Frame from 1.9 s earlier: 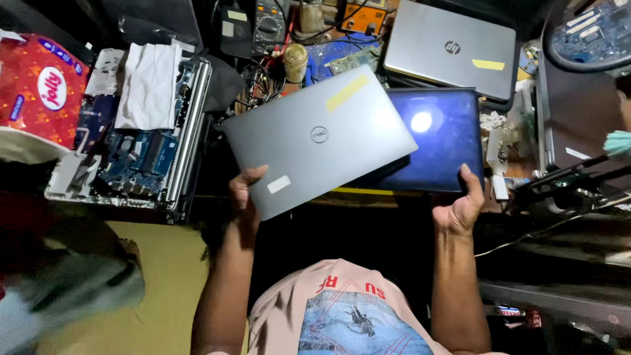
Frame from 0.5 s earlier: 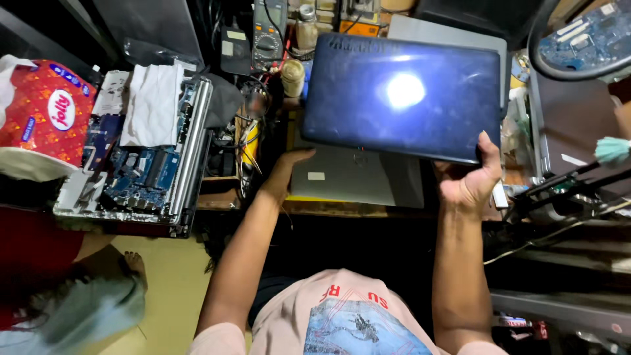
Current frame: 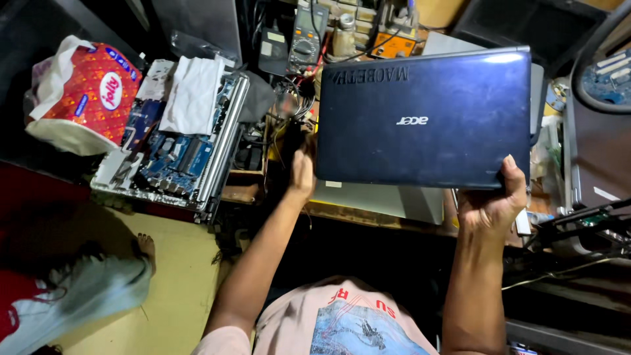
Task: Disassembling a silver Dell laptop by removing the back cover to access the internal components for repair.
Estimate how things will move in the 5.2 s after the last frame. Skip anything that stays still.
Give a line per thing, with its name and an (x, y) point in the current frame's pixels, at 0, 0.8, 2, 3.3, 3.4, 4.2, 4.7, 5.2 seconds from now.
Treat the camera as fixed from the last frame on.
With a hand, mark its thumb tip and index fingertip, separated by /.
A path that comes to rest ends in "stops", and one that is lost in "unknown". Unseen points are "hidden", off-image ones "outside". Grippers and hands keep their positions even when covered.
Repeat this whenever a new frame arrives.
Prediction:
silver Dell laptop: (380, 197) (380, 197) (380, 197) (380, 197) (380, 197) (390, 169) (398, 161) (390, 164)
dark blue Acer laptop: (424, 120) (342, 63) outside outside outside (225, 49) stops
left hand: (306, 152)/(311, 146) (282, 137)/(282, 143) (319, 157)/(317, 134) (311, 148)/(308, 145) (310, 149)/(308, 149) (340, 169)/(331, 156) (333, 167)/(323, 152) (312, 169)/(316, 159)
right hand: (506, 160)/(499, 147) (357, 98)/(364, 102) outside outside (251, 2)/(262, 3) (432, 204)/(446, 195) (433, 197)/(446, 189) (432, 198)/(450, 188)

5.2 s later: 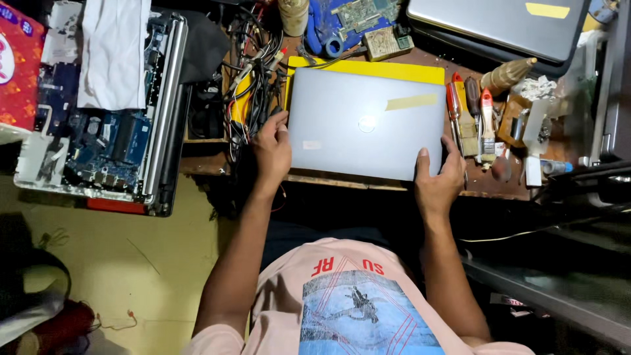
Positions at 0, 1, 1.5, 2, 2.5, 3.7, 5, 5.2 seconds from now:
silver Dell laptop: (367, 123) (406, 137) (367, 129) (361, 136) stops
left hand: (282, 127)/(286, 113) (267, 121)/(293, 108) (303, 128)/(299, 83) (305, 133)/(308, 99) (306, 134)/(306, 103) (301, 131)/(307, 116) unknown
right hand: (424, 151)/(447, 137) (535, 175)/(489, 136) (445, 150)/(443, 99) (426, 146)/(430, 114) (430, 142)/(440, 118) (420, 142)/(425, 126) (458, 165)/(466, 166) (453, 165)/(462, 167)

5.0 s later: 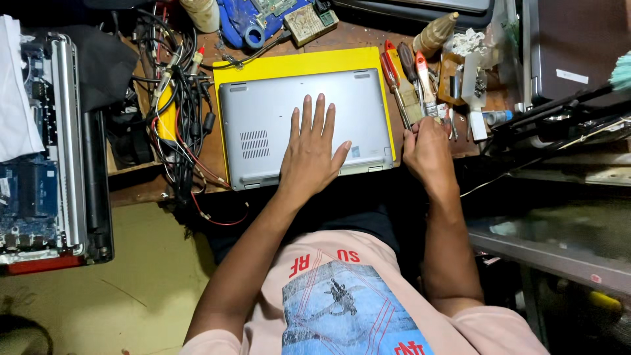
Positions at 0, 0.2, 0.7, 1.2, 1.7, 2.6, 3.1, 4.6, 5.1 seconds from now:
red-handled screwdriver: (396, 89) (397, 91) (400, 78) (433, 80) (465, 92) (479, 135) (487, 157) (448, 157) (450, 152)
thin metal pry tool: (406, 106) (405, 109) (392, 109) (397, 89) (392, 82) (396, 100) stops
right hand: (409, 131)/(416, 131) (403, 133)/(412, 133) (388, 134)/(386, 136) (408, 139)/(401, 139) (432, 131)/(432, 136) (469, 135)/(472, 130) (564, 171)/(501, 158) (498, 157)/(471, 142) (501, 151)/(458, 143)

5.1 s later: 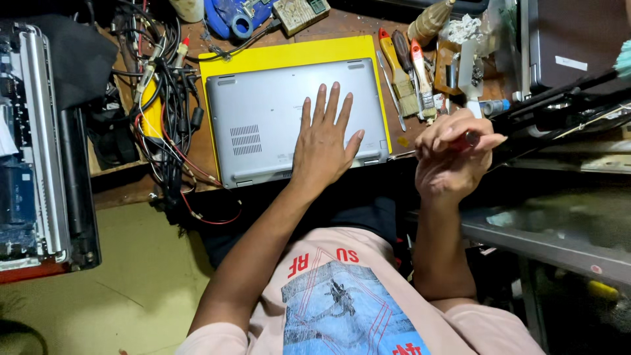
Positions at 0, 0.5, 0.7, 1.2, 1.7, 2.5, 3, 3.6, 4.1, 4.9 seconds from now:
red-handled screwdriver: (449, 145) (451, 146) (447, 144) (447, 144) (443, 144) (445, 141) (468, 102) (458, 94) (452, 82) (416, 58)
right hand: (501, 143)/(457, 135) (505, 142)/(450, 146) (498, 148)/(470, 132) (499, 141)/(444, 140) (499, 131)/(448, 135) (484, 141)/(445, 131) (540, 112)/(471, 109) (536, 83)/(466, 96) (513, 76)/(451, 84) (466, 30)/(434, 25)

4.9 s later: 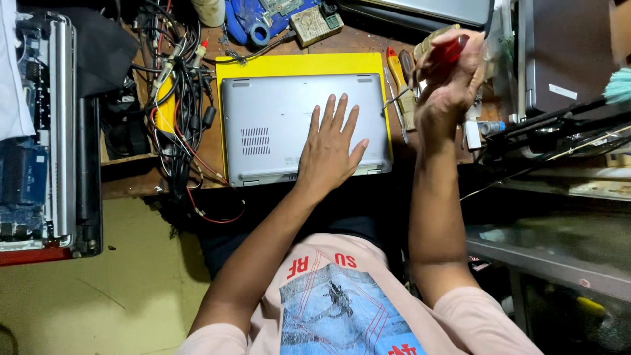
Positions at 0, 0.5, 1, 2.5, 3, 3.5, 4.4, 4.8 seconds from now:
red-handled screwdriver: (426, 75) (434, 76) (450, 66) (436, 79) (434, 70) (456, 49) (433, 31) (426, 24)
left hand: (367, 140)/(358, 106) (367, 141)/(358, 106) (404, 105)/(416, 81) (406, 106)/(406, 100) (365, 103)/(362, 81) stops
right hand: (474, 53)/(444, 47) (490, 46)/(448, 56) (482, 27)/(445, 45) (509, 61)/(453, 52) (432, 62)/(427, 60) (429, 54)/(426, 50) (410, 39)/(444, 5) (395, 42)/(405, 33)

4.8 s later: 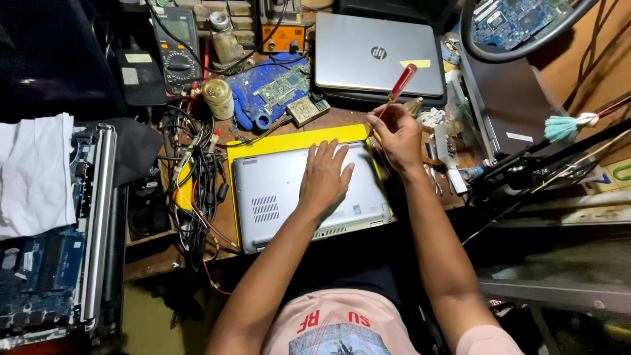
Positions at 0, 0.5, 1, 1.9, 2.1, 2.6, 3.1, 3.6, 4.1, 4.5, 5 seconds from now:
red-handled screwdriver: (390, 102) (388, 101) (386, 100) (388, 109) (387, 101) (388, 107) (393, 110) (406, 126) (351, 157) (324, 159) (303, 167)
left hand: (353, 164)/(347, 147) (352, 163)/(347, 146) (353, 162)/(348, 146) (330, 161)/(316, 145) (304, 166)/(288, 148) (295, 162)/(275, 149) (288, 160)/(260, 150) (291, 164)/(264, 150) (299, 168)/(275, 150) (313, 185)/(317, 186) (313, 179)/(312, 178)
right hand: (370, 117)/(376, 109) (369, 114)/(371, 109) (368, 115)/(368, 110) (372, 119)/(367, 117) (375, 116)/(368, 108) (370, 116)/(368, 118) (378, 118)/(373, 111) (381, 130)/(382, 124) (328, 169)/(326, 168) (310, 172)/(313, 169) (305, 131)/(314, 140)

